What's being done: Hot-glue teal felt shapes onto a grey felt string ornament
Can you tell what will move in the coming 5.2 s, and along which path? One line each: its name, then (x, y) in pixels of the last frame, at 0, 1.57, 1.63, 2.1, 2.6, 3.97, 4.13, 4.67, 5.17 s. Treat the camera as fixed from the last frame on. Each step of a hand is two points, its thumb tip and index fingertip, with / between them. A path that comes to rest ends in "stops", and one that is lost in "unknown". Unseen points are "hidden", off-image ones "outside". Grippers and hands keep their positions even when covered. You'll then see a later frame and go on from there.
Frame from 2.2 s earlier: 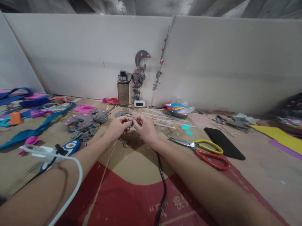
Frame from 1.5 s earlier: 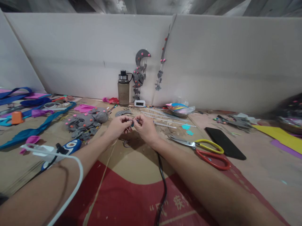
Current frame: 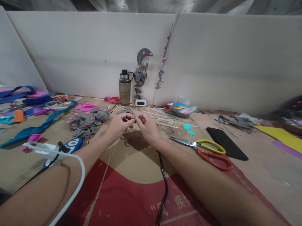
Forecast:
teal and grey felt piece on a string: (134, 121) (122, 112) (121, 111) (121, 110) (125, 113) (126, 117) stops
blue hot glue gun: hidden (148, 124) (148, 124) (143, 120) hidden hidden (146, 117) (156, 109) (144, 120)
left hand: (136, 120)/(135, 120) (122, 110)/(120, 110) (120, 109)/(119, 110) (120, 108)/(118, 109) (124, 110)/(123, 112) (125, 114)/(123, 115) stops
right hand: (136, 118)/(136, 120) (127, 128)/(125, 130) (124, 133)/(122, 134) (142, 119)/(144, 120) unknown

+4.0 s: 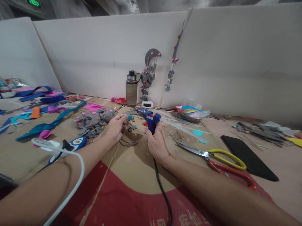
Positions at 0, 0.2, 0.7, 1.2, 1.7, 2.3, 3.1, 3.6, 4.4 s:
blue hot glue gun: hidden (151, 119) (162, 112) (149, 122) stops

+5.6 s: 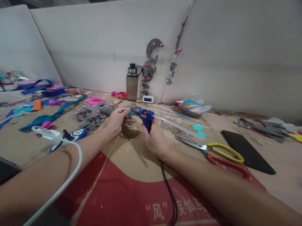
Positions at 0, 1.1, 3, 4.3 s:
teal and grey felt piece on a string: (132, 113) (131, 112) (130, 109) (141, 114)
left hand: (131, 109)/(130, 112) (130, 109)/(128, 111) (129, 108)/(130, 109) (139, 113)/(139, 113)
right hand: (144, 125)/(144, 119) (143, 124)/(144, 117) (151, 119)/(151, 118) (143, 115)/(143, 115)

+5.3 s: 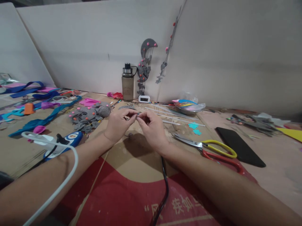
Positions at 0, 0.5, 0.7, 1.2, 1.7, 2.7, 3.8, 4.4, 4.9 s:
teal and grey felt piece on a string: (137, 116) (137, 115) (138, 115) (139, 115) (140, 116) (143, 118) (140, 122) stops
left hand: (137, 116)/(138, 114) (136, 114)/(136, 113) (137, 113)/(136, 113) (139, 114)/(137, 114) (140, 115)/(137, 115) (143, 118)/(142, 117) (142, 118)/(140, 122) (135, 113)/(135, 117) (130, 112)/(126, 121)
right hand: (139, 118)/(137, 119) (139, 117)/(139, 119) (139, 116)/(139, 120) (140, 116)/(141, 121) (141, 115)/(143, 122) (144, 116)/(144, 117) (142, 120)/(142, 123) stops

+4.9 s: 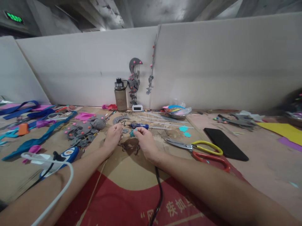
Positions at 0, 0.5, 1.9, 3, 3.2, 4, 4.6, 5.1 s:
left hand: (124, 123)/(121, 132) (125, 126)/(122, 126) (122, 128)/(124, 127) (130, 125)/(130, 126) (127, 124)/(127, 127) (125, 122)/(130, 125) (134, 130)/(134, 130) (135, 129)/(135, 130)

